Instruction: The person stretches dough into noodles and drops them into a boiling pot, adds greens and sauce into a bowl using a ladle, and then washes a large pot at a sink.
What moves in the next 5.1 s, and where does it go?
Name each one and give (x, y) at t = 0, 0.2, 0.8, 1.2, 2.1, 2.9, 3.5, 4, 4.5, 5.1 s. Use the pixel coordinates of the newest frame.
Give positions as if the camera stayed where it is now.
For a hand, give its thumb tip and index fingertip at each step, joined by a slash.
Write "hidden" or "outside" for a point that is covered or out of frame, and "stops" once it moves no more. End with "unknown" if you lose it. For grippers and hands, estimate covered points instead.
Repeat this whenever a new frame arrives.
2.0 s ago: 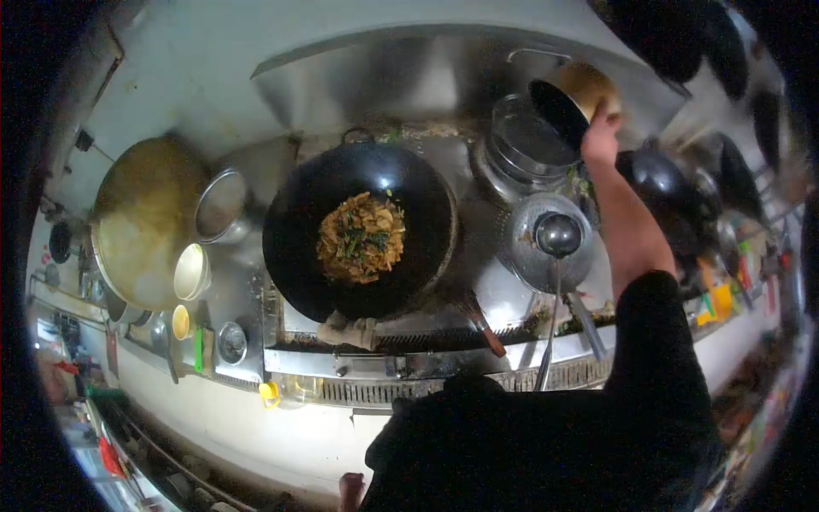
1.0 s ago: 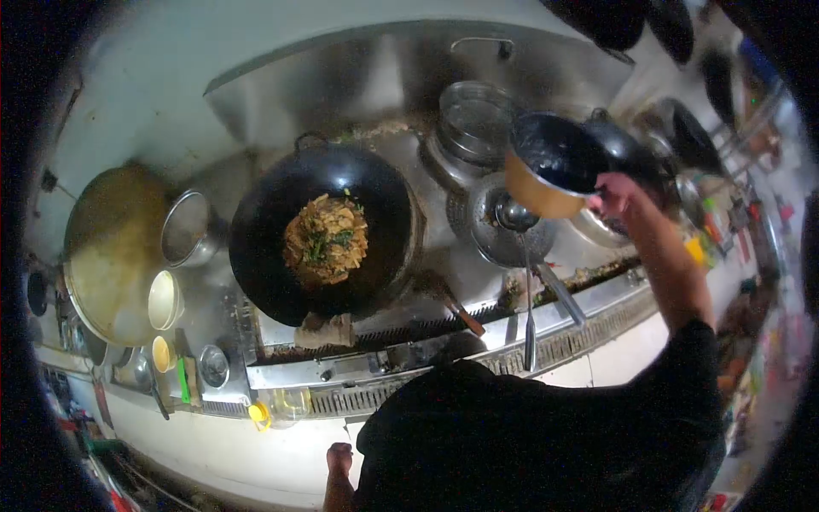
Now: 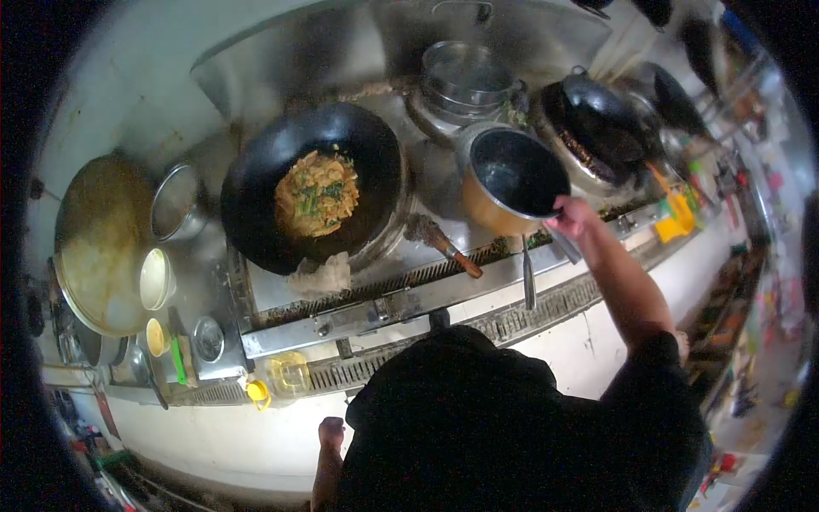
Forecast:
gold saucepan with dark interior: (513, 180) (536, 150) (514, 160) (507, 162) (507, 167) (507, 167) hidden hidden hidden hidden
left hand: (342, 427)/(340, 425) (344, 422)/(345, 421) (355, 433)/(354, 431) (359, 438)/(361, 439) (339, 421)/(338, 424) (601, 318)/(591, 319) (689, 254)/(685, 252) (696, 241)/(692, 239) (743, 228)/(741, 227) (728, 218)/(726, 216)
right hand: (554, 203)/(548, 201) (573, 171)/(568, 172) (541, 170)/(540, 169) (536, 168)/(535, 174) (565, 377)/(568, 367) (649, 374)/(648, 372) (672, 378)/(671, 379) (732, 299)/(730, 301) (725, 310)/(723, 309) (755, 255)/(754, 255)

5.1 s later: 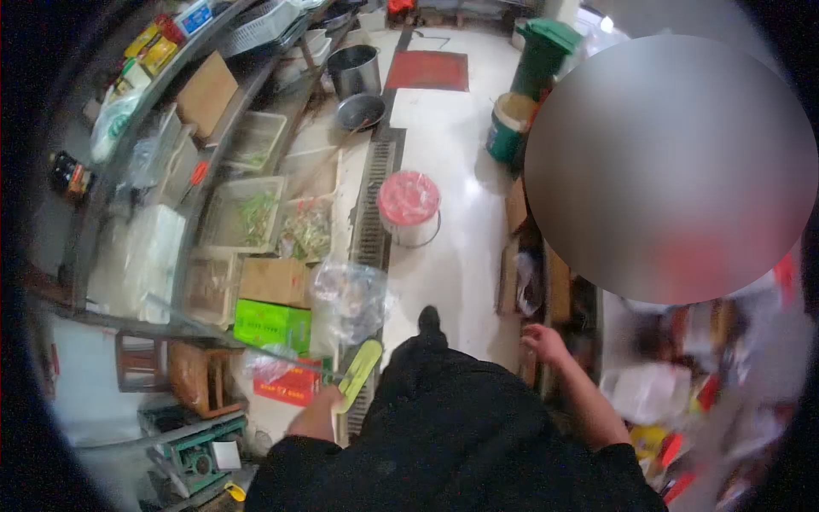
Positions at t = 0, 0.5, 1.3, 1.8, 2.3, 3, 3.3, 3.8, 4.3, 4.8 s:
large gray metal basin: (361, 113) (361, 113) (361, 113) (359, 112) (380, 76) outside outside outside outside outside
left hand: (341, 398)/(336, 396) (426, 126)/(425, 128) (390, 117)/(392, 122) (374, 129)/(376, 132) (378, 91)/(377, 98) outside outside outside stops
right hand: (526, 342)/(529, 331) (510, 131)/(510, 130) (494, 73)/(497, 80) (495, 65)/(498, 69) (475, 48)/(477, 52) outside outside outside outside outside

